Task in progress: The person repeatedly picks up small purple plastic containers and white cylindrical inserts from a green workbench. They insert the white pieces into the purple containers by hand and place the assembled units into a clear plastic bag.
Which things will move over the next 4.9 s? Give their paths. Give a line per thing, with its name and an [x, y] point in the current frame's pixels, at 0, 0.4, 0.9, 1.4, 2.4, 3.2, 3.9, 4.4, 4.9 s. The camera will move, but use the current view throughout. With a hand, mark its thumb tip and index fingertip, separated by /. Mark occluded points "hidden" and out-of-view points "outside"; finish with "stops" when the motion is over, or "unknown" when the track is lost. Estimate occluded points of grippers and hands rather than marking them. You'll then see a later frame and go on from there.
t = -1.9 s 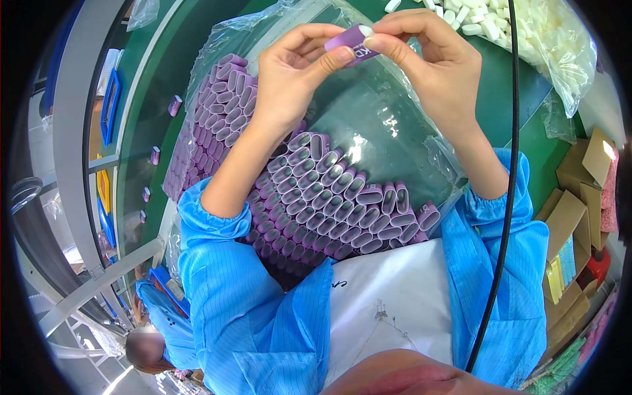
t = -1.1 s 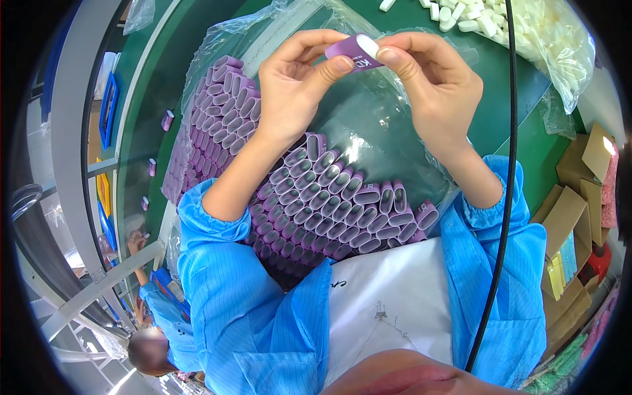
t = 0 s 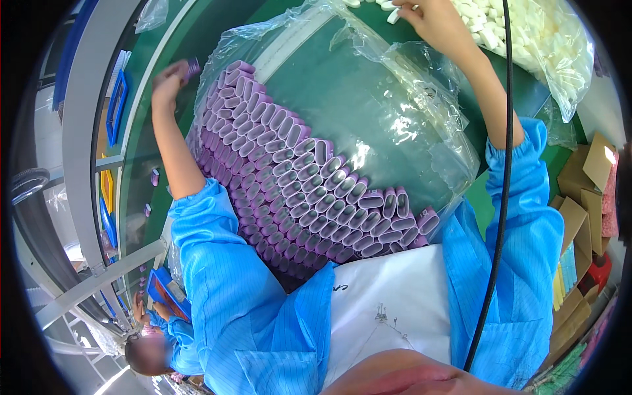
purple plastic shell: [191, 68] [149, 183] stops
purple plastic shell: hidden hidden hidden hidden [291, 19] [360, 49] [362, 46] [182, 87] [175, 109]
white insert: [394, 16] [396, 20] [395, 32] [392, 30] [387, 11] [374, 41] [373, 35] hidden hidden
left hand: [189, 65]/[189, 62] [219, 56]/[209, 58] [245, 51]/[229, 52] [190, 96]/[185, 95] [291, 27]/[289, 22] [345, 47]/[355, 37] [346, 41]/[358, 35] [178, 84]/[180, 82] [230, 78]/[231, 62]
right hand: [400, 15]/[401, 10] [398, 23]/[403, 19] [401, 35]/[410, 32] [397, 34]/[406, 31] [393, 18]/[394, 13] [391, 53]/[384, 39] [385, 60]/[384, 48] [394, 5]/[395, 2] [397, 9]/[400, 7]

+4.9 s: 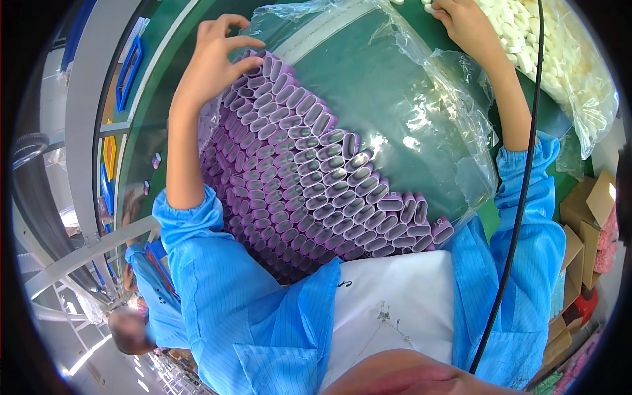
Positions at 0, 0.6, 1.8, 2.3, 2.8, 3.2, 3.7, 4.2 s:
purple plastic shell: [178, 107] [161, 162] stops
purple plastic shell: [254, 62] [315, 7] [359, 20] [211, 37] [194, 66] [182, 92] [170, 125] [170, 125]
purple plastic shell: hidden hidden hidden hidden hidden [258, 60] [314, 32] [321, 34]
white insert: [431, 8] [375, 5] [374, 10] hidden hidden hidden hidden hidden
white insert: hidden hidden hidden hidden [324, 1] outside [335, 19] [335, 20]
left hand: [252, 56]/[255, 40] [294, 16]/[297, 3] [337, 25]/[349, 18] [203, 39]/[205, 39] [275, 53]/[262, 47] [271, 61]/[260, 59] [288, 30]/[300, 24] [299, 35]/[308, 25]
right hand: [436, 12]/[439, 11] [388, 13]/[388, 10] [394, 29]/[394, 17] outside [327, 3]/[321, 2] outside [345, 24]/[340, 16] [344, 28]/[341, 22]

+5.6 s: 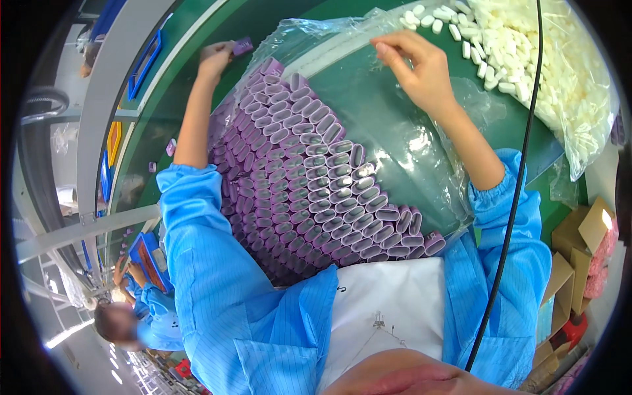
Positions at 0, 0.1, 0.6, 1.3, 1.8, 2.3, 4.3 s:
purple plastic shell: [241, 46] [241, 55] [182, 111] stops
clear plastic bag of purple shells: [336, 155] [336, 155] [328, 177] [316, 169] [332, 160] [335, 150] [335, 150]
left hand: [233, 41]/[234, 45] [236, 50]/[232, 52] [193, 182]/[180, 167] [222, 217]/[208, 198] [199, 167]/[191, 153] [338, 71]/[311, 65] [362, 62]/[364, 38]
right hand: [382, 49]/[377, 43] [379, 55]/[374, 50] [407, 95]/[408, 69] [449, 84]/[431, 70] [453, 88]/[434, 71] [443, 10]/outside [377, 50]/[376, 42]

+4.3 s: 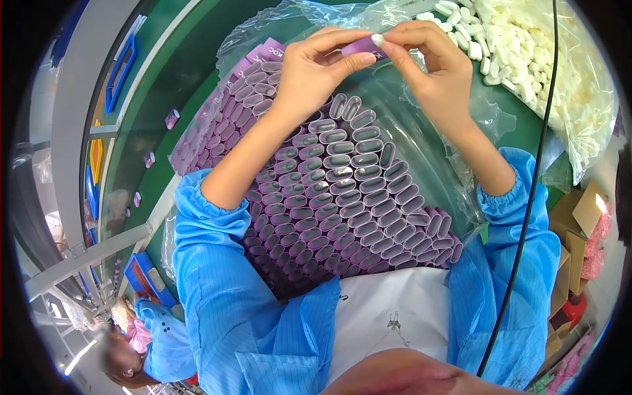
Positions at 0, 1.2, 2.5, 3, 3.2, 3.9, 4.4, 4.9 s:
purple plastic shell: [363, 48] [360, 48] hidden [213, 70] stops
purple plastic shell: [273, 49] [273, 49] [268, 45] [375, 47] stops
white insert: hidden hidden hidden hidden [421, 16] [382, 35] [378, 40] [375, 34]
left hand: [367, 61]/[369, 33] [359, 53]/[360, 30] [264, 50]/[264, 30] [373, 54]/[373, 30] [379, 56]/[375, 36] [373, 53]/[373, 27] [373, 57]/[373, 32] [371, 49]/[372, 25]
right hand: [387, 48]/[386, 39] [390, 56]/[388, 44] [440, 37]/[447, 35] [433, 40]/[435, 38] [429, 28]/[427, 21] [404, 45]/[399, 34] [396, 52]/[397, 41] [393, 56]/[387, 34]

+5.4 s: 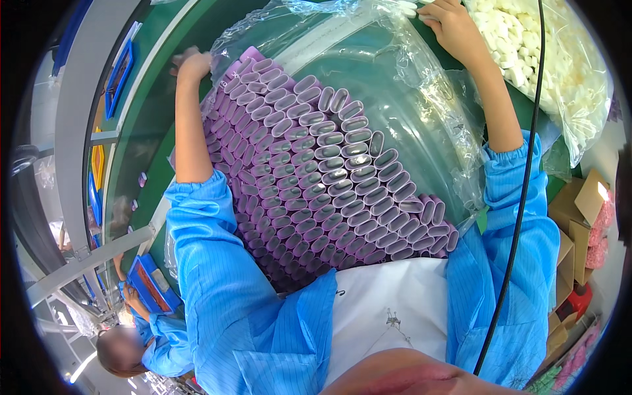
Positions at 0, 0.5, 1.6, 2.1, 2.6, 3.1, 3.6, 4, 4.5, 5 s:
purple plastic shell: [265, 60] [182, 101] stops
purple plastic shell: [339, 101] [342, 95] [357, 30] [357, 31] [260, 61] [171, 114] stops
purple plastic shell: [326, 99] [326, 99] [326, 99] [326, 99] [326, 99] [328, 89] [356, 27] [356, 22] [315, 4] [208, 67]
white insert: [424, 16] [414, 11] [373, 27] [368, 23] hidden hidden hidden hidden hidden hidden
white insert: hidden hidden hidden hidden hidden [410, 6] [376, 23] [374, 18] hidden hidden
left hand: [209, 47]/[198, 44] [336, 115]/[360, 84] [357, 45]/[357, 20] [355, 41]/[356, 20] [210, 57]/[207, 57] [332, 100]/[320, 80] [353, 38]/[351, 22] [355, 35]/[355, 18] [311, 10]/[308, 2] [222, 41]/[205, 39]
right hand: [430, 20]/[428, 17] [426, 17]/[424, 10] [387, 35]/[383, 28] [391, 36]/[386, 28] [410, 14]/[412, 12] [417, 15]/[422, 13] [380, 28]/[379, 23] [385, 25]/[380, 20] [407, 7]/outside [439, 14]/[438, 12]

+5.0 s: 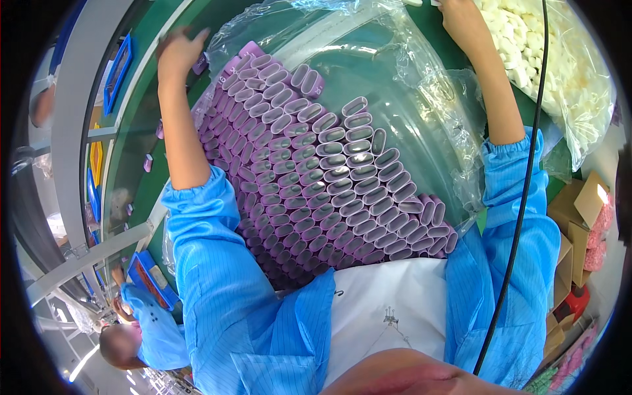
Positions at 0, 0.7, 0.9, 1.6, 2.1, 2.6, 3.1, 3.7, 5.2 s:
purple plastic shell: [312, 83] [362, 23] [361, 24] [365, 25] [201, 55] [192, 75] stops
purple plastic shell: [299, 76] [299, 76] [299, 76] [299, 76] [299, 76] [295, 70] [366, 25] stops
white insert: [436, 3] [376, 11] [374, 14] [366, 8] hidden hidden hidden hidden hidden
white insert: hidden hidden hidden hidden [454, 20] [411, 9] [383, 14] [381, 15] [374, 14]
left hand: [211, 36]/[193, 34] [353, 25]/[348, 13] [357, 30]/[349, 12] [347, 20]/[347, 10] [201, 46]/[192, 48] [304, 74]/[283, 59] [358, 31]/[355, 19] [350, 21]/[355, 13] [346, 21]/[359, 17]
right hand: [441, 6]/[440, 4] [388, 17]/[387, 15] [384, 20]/[387, 17] [389, 26]/[383, 12] [457, 20]/[451, 15] [414, 19]/[420, 15] [389, 20]/[387, 16] [391, 21]/[390, 14] [386, 35]/[388, 20]

